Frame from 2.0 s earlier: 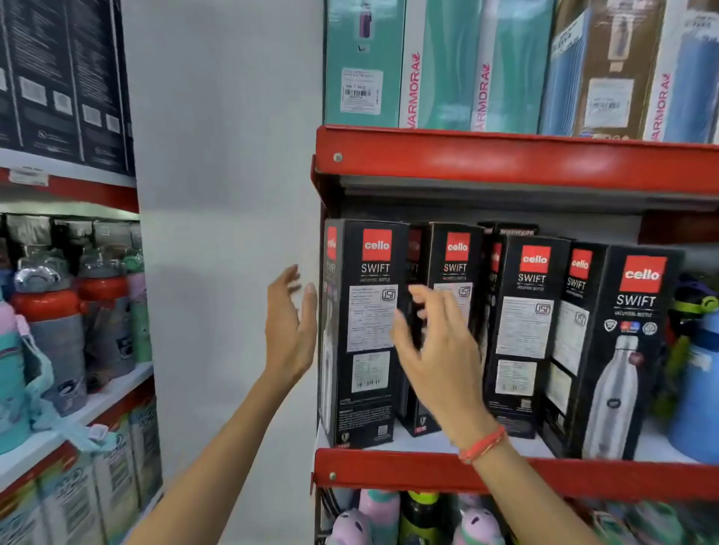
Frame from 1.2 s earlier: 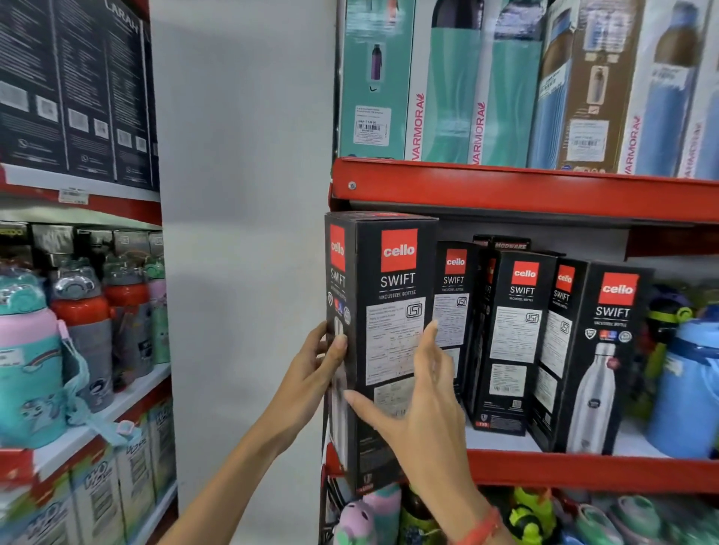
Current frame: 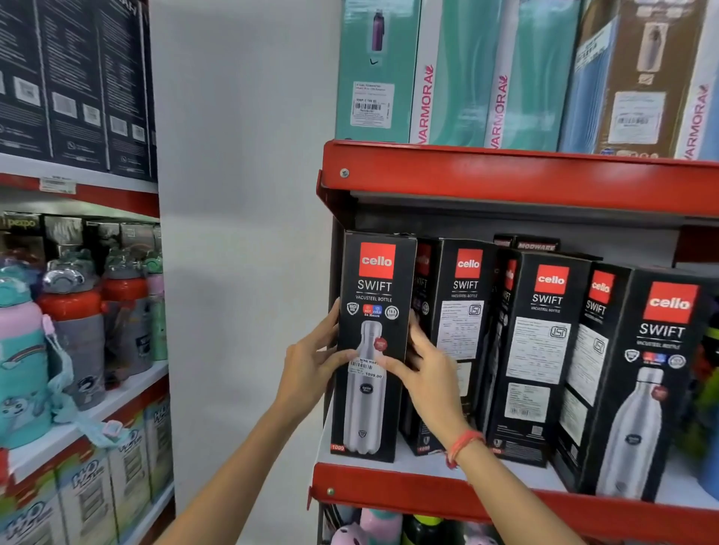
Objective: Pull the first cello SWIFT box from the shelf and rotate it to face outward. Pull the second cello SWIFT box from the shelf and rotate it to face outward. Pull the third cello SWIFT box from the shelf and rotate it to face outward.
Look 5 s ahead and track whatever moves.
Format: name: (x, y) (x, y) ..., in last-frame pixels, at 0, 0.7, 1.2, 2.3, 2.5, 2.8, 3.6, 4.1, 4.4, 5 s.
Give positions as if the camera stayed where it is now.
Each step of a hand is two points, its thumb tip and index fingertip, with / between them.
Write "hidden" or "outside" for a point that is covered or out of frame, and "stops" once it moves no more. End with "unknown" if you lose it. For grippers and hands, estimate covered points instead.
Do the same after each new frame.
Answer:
black cello SWIFT bottle box: (455, 340) (465, 349) (509, 365) (455, 351) stops
black cello SWIFT bottle box: (536, 357) (536, 357) (536, 357) (536, 357) (536, 357) (535, 354) (575, 368) (547, 350) (533, 351) (533, 358)
left hand: (350, 351)/(338, 299) (420, 373)/(420, 346) (487, 399)/(456, 341) (453, 365)/(415, 330) (441, 377)/(412, 326) (432, 410)/(439, 351) (562, 379)/(539, 323) (550, 360)/(524, 305) (513, 365)/(497, 315) (513, 380)/(496, 324)
right hand: (375, 358)/(402, 310) (427, 373)/(497, 331) (508, 421)/(559, 323) (477, 364)/(484, 311) (510, 359)/(523, 326) (498, 371)/(570, 336) (572, 403)/(683, 320) (587, 373)/(608, 296) (578, 364)/(597, 300) (563, 375)/(584, 316)

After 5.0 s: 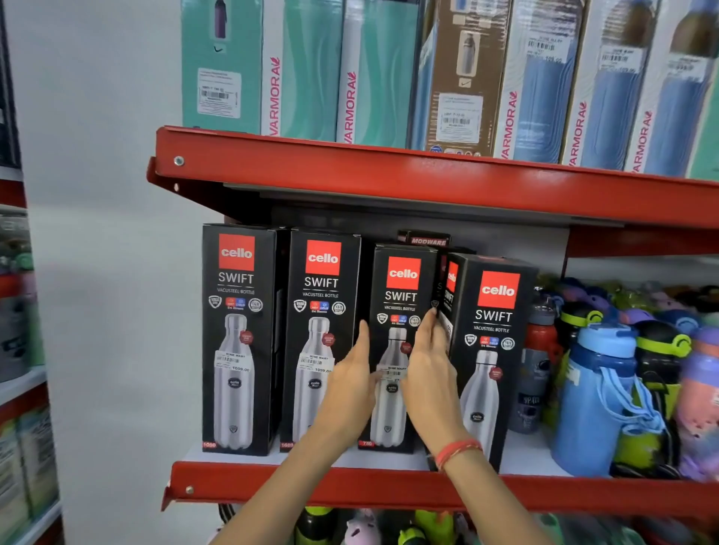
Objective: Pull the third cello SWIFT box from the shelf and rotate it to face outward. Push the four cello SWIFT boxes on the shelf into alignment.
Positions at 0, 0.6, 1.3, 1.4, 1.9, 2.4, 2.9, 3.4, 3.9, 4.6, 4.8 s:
black cello SWIFT bottle box: (398, 346) (397, 346) (397, 346) (397, 346) (397, 346) (397, 346) (398, 347) (399, 348) (407, 359) stops
left hand: (375, 368)/(362, 315) (194, 381)/(195, 349) (188, 424)/(190, 385) (253, 439)/(256, 399) (294, 420)/(288, 389) (357, 446)/(354, 405) (406, 411)/(362, 392) (400, 406)/(367, 394) (391, 440)/(372, 416) (496, 456)/(450, 416) (466, 454)/(434, 412)
right hand: (417, 360)/(435, 304) (237, 398)/(270, 356) (268, 411)/(296, 373) (305, 408)/(329, 374) (332, 422)/(349, 377) (394, 426)/(413, 392) (409, 407)/(426, 374) (413, 412)/(422, 379) (425, 440)/(427, 401) (502, 440)/(519, 395) (494, 439)/(511, 401)

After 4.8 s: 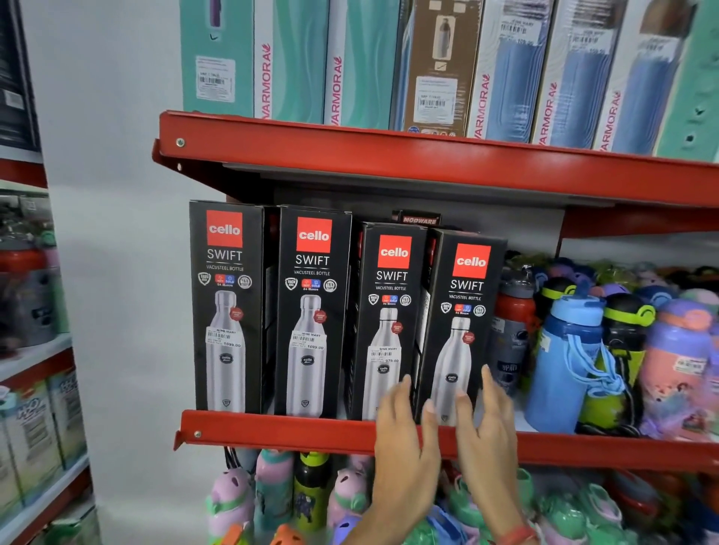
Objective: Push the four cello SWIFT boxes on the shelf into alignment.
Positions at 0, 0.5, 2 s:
left hand: (431, 401)/(408, 369) (363, 395)/(347, 375) (257, 392)/(261, 377)
right hand: (460, 392)/(478, 361) (385, 410)/(410, 379) (308, 402)/(332, 366)

